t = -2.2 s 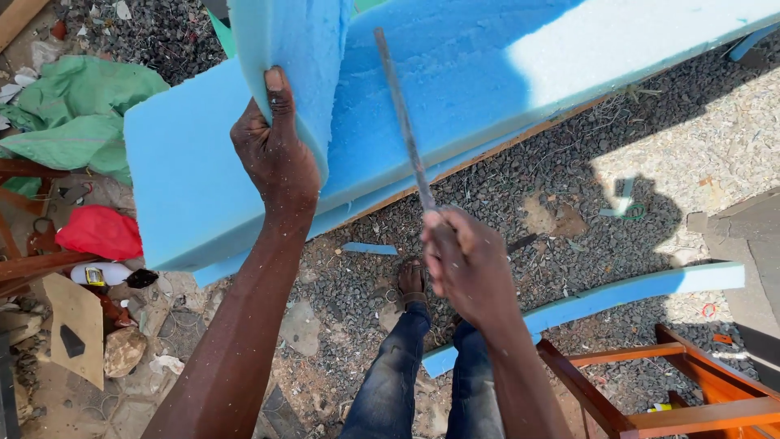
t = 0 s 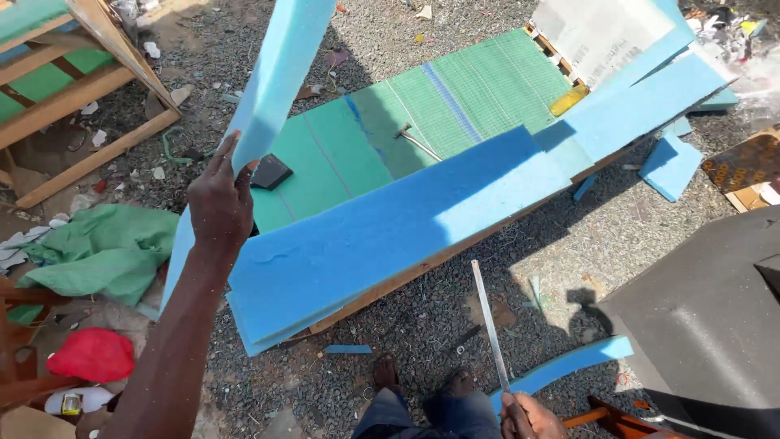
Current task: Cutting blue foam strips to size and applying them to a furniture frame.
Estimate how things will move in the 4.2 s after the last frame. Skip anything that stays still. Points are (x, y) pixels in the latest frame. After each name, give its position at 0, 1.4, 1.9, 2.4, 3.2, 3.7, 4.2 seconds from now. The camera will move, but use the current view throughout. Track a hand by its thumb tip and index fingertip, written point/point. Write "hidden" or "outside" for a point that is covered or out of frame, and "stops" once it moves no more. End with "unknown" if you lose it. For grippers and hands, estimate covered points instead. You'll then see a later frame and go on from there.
long thin knife: hidden (623, 201) (638, 194) (701, 213) outside outside (725, 77)
thick folded blue foam slab: (250, 134) (305, 173) (335, 149) stops
left hand: (252, 163)/(238, 133) (334, 162)/(337, 121) (431, 181)/(426, 162) (528, 208)/(527, 182) (552, 204)/(519, 185) (563, 197)/(529, 186) (620, 168)/(594, 178)

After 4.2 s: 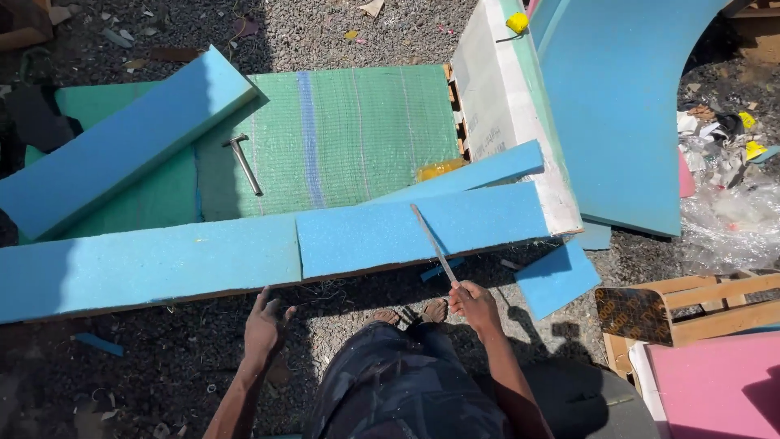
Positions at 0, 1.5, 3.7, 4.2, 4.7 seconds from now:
long thin knife: (436, 250) (473, 228) outside outside (445, 410)
left hand: (293, 306)/(279, 301) (335, 344)/(337, 339) unknown
right hand: (455, 284)/(450, 296) (494, 268)/(488, 279) outside outside outside

